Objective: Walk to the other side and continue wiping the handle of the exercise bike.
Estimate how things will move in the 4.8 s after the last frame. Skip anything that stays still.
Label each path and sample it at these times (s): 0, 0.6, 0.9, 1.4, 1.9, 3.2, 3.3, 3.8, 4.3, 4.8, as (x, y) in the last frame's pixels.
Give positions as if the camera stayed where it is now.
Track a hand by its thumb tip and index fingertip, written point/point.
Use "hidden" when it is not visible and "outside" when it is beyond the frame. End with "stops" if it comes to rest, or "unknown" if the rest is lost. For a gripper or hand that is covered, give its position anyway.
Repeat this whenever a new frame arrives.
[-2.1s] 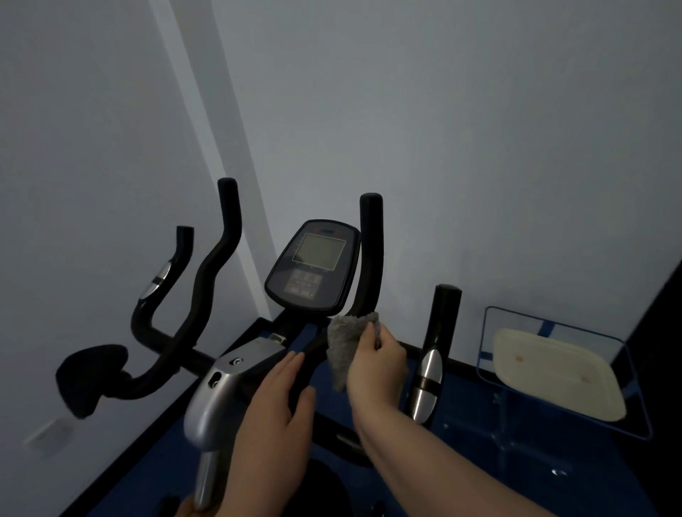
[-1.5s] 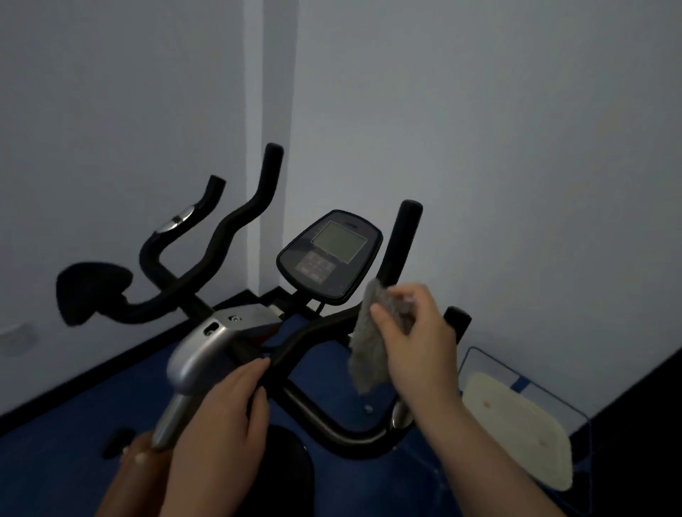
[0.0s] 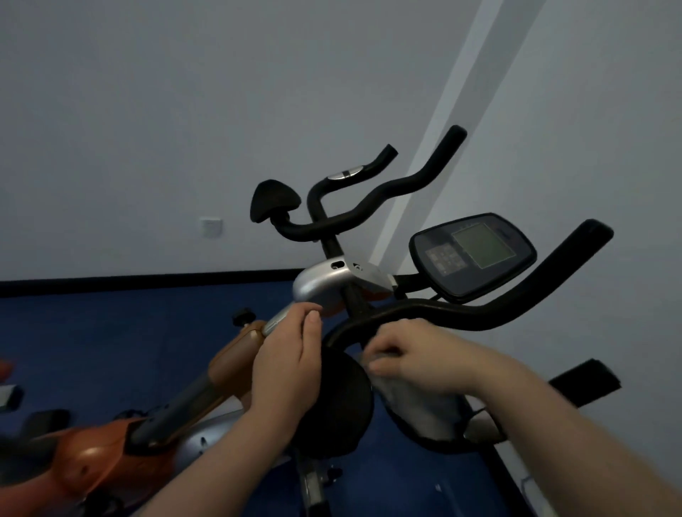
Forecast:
gray cleaning rag: (413, 402) (346, 265) (345, 304) (357, 295) (400, 252) (380, 263) (376, 266) (315, 246) (338, 252) (374, 256)
left hand: (313, 314)/(330, 318) (315, 270)/(324, 250) (323, 289)/(331, 262) (325, 297)/(333, 269) (333, 319)/(340, 293) (307, 277)/(318, 256) (294, 274)/(302, 257) (285, 280)/(290, 256) (302, 281)/(311, 258) (350, 261)/(365, 248)
right hand: (366, 362)/(358, 365) (355, 278)/(345, 270) (336, 306)/(328, 301) (360, 304)/(346, 292) (405, 248)/(405, 235) (385, 273)/(384, 273) (376, 280)/(380, 275) (312, 262)/(307, 259) (344, 268)/(335, 254) (381, 261)/(376, 261)

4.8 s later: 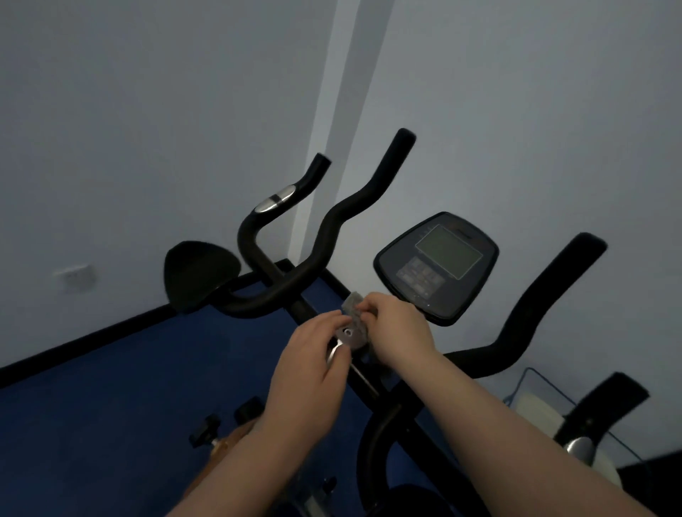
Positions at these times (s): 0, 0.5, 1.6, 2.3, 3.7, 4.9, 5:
gray cleaning rag: (354, 305) (443, 274) (436, 282) (424, 296) (440, 275) (453, 250) (452, 253)
left hand: (347, 339)/(358, 315) (375, 309)/(383, 303) (373, 306)/(381, 312) (373, 307)/(380, 310) (376, 314)/(381, 316) (371, 311)/(378, 314) (370, 310)/(376, 314)
right hand: (365, 310)/(357, 309) (475, 235)/(467, 237) (437, 258)/(445, 238) (423, 264)/(422, 258) (438, 272)/(489, 277) (437, 248)/(462, 226) (436, 249)/(455, 227)

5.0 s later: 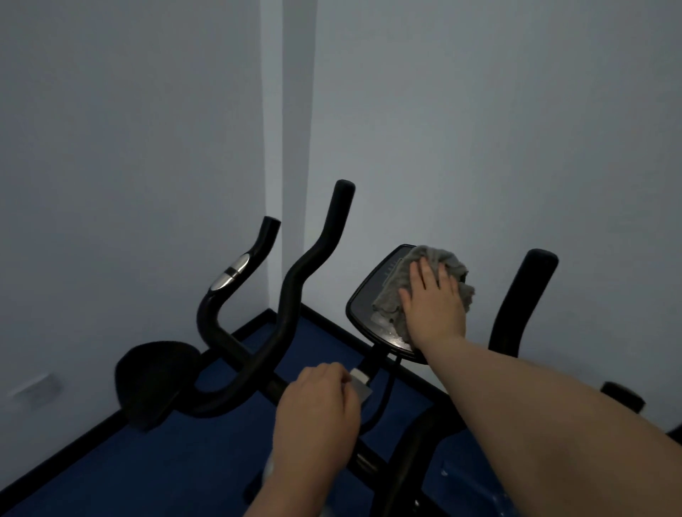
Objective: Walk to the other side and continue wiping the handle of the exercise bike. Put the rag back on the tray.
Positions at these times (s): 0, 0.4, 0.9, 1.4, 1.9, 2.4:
gray cleaning rag: (421, 285) (389, 343) (500, 387) outside outside outside
left hand: (347, 373)/(356, 374) (349, 386)/(358, 386) (395, 442)/(413, 432) outside outside outside/(681, 511)
right hand: (404, 284)/(417, 257) (388, 315)/(386, 315) (510, 341)/(503, 332) outside outside outside

